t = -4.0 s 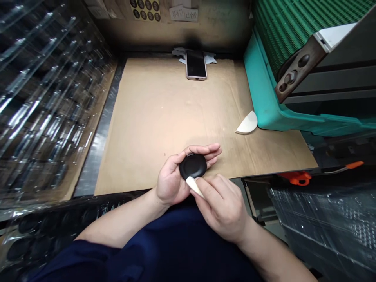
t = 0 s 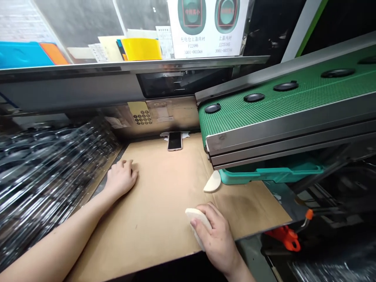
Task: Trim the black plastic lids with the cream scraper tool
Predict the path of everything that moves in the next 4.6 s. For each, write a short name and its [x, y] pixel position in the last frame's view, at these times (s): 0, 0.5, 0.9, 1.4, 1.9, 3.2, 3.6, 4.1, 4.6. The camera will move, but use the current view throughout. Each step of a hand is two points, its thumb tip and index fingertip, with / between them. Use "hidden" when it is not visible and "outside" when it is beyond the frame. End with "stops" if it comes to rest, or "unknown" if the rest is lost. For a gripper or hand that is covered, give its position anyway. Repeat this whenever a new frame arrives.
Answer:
black oval plastic lid: [213, 108] [213, 108] [200, 111] [146, 222] [148, 232] [141, 233] [143, 235] [144, 235] [140, 234]
cream half-round scraper tool: [199, 222] [198, 222] [198, 219] [198, 221] [156, 248] [145, 252] [149, 238] [154, 247] [158, 255]
left hand: [139, 167]/[136, 161] [207, 113]/[202, 100] [210, 115]/[207, 102] [152, 209]/[151, 206] [147, 216]/[168, 208] [137, 209]/[158, 218] [139, 209]/[161, 219] [132, 215]/[166, 218] [138, 218]/[157, 213]
right hand: [195, 218]/[193, 217] [195, 221]/[193, 219] [195, 221]/[194, 217] [194, 216]/[194, 214] [159, 251]/[152, 239] [147, 252]/[141, 240] [149, 248]/[145, 236] unknown

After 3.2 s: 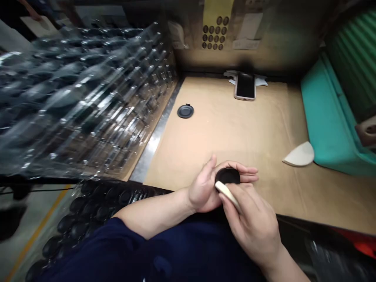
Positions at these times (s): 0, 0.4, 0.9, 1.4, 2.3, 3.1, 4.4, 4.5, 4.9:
black oval plastic lid: [227, 179] [231, 183] [228, 181] [226, 179] [230, 181] [231, 182] [241, 183] [236, 183] [229, 186]
cream half-round scraper tool: [228, 196] [232, 186] [232, 194] [232, 200] [224, 202] [239, 216] [226, 205] [218, 204] [239, 194]
left hand: [217, 154]/[247, 173] [220, 155]/[252, 176] [215, 158]/[249, 175] [224, 164]/[242, 166] [226, 160]/[247, 169] [216, 155]/[249, 171] [211, 152]/[249, 175] [217, 156]/[248, 174] [230, 169]/[254, 171]

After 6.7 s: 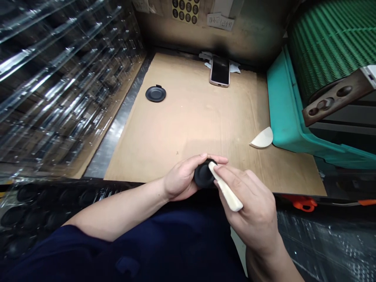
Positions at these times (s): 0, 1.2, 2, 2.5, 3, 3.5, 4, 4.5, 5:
black oval plastic lid: [205, 173] [202, 169] [202, 169] [203, 171] [203, 172] [202, 175] [201, 166] [203, 172] [201, 170]
cream half-round scraper tool: [225, 186] [241, 191] [214, 206] [217, 196] [216, 194] [219, 188] [210, 203] [231, 183] [234, 211]
left hand: [207, 153]/[227, 162] [190, 139]/[225, 151] [200, 153]/[224, 156] [202, 156]/[225, 160] [202, 156]/[225, 161] [193, 144]/[226, 166] [199, 152]/[217, 156] [203, 153]/[225, 157] [196, 149]/[224, 158]
right hand: [225, 185]/[215, 167] [229, 189]/[233, 172] [214, 203]/[206, 185] [216, 195]/[206, 177] [213, 193]/[208, 177] [213, 191]/[210, 174] [206, 196]/[205, 179] [226, 187]/[223, 171] [224, 208]/[221, 192]

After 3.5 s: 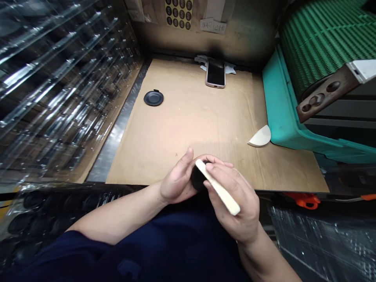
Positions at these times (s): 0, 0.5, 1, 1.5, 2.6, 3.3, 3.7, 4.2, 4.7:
black oval plastic lid: [201, 175] [199, 167] [202, 172] [199, 170] [202, 171] [215, 184] [178, 155] [156, 141] [144, 122]
cream half-round scraper tool: [217, 187] [209, 202] [229, 182] [233, 210] [232, 194] [249, 164] [247, 166] [247, 167] [244, 167]
left hand: [191, 145]/[224, 165] [197, 152]/[215, 156] [201, 154]/[223, 156] [193, 149]/[221, 157] [199, 156]/[222, 157] [223, 207]/[212, 148] [181, 150]/[179, 150] [165, 145]/[163, 126] [161, 122]/[152, 103]
right hand: [212, 191]/[207, 174] [206, 196]/[203, 179] [225, 186]/[221, 171] [224, 207]/[220, 191] [225, 194]/[222, 177] [241, 163]/[242, 154] [239, 165]/[241, 155] stops

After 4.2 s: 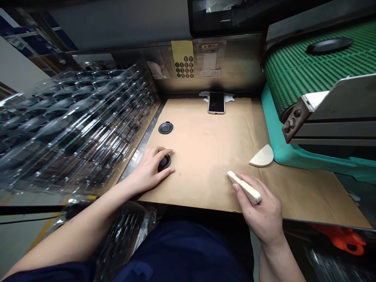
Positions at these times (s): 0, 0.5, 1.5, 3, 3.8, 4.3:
black oval plastic lid: [163, 162] [156, 148] hidden [150, 151] stops
black oval plastic lid: [330, 45] [330, 45] [324, 44] [198, 185] [198, 188] [197, 189]
cream half-round scraper tool: [244, 187] [241, 188] [246, 188] [240, 196] [204, 205] [203, 195]
left hand: [171, 165]/[170, 150] [169, 147]/[163, 132] [328, 49]/[317, 30] [192, 172]/[214, 168] [193, 177]/[214, 169] [191, 168]/[208, 178]
right hand: [236, 187]/[236, 176] [237, 187]/[234, 176] [243, 189]/[240, 178] [232, 201]/[235, 189] [207, 204]/[202, 196] [199, 201]/[196, 193]

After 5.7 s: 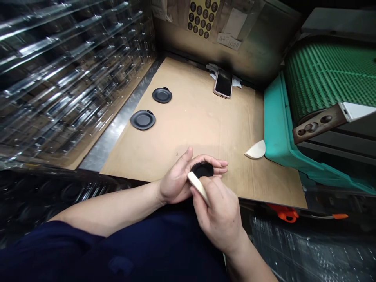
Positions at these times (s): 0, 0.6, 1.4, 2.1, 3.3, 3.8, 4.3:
black oval plastic lid: [202, 172] [200, 168] [204, 177] [202, 171] [203, 176] [205, 179] [205, 181]
cream half-round scraper tool: [199, 188] [216, 183] [223, 180] [202, 195] [212, 194] [220, 180] [218, 181]
left hand: [191, 146]/[219, 167] [202, 156]/[218, 156] [209, 162]/[226, 165] [202, 153]/[221, 159] [206, 162]/[226, 163] [209, 161]/[228, 166] [212, 162]/[229, 169]
right hand: [200, 185]/[197, 179] [212, 183]/[211, 176] [221, 181]/[220, 173] [205, 192]/[203, 183] [214, 196]/[209, 189] [226, 184]/[222, 174] [224, 185]/[221, 175]

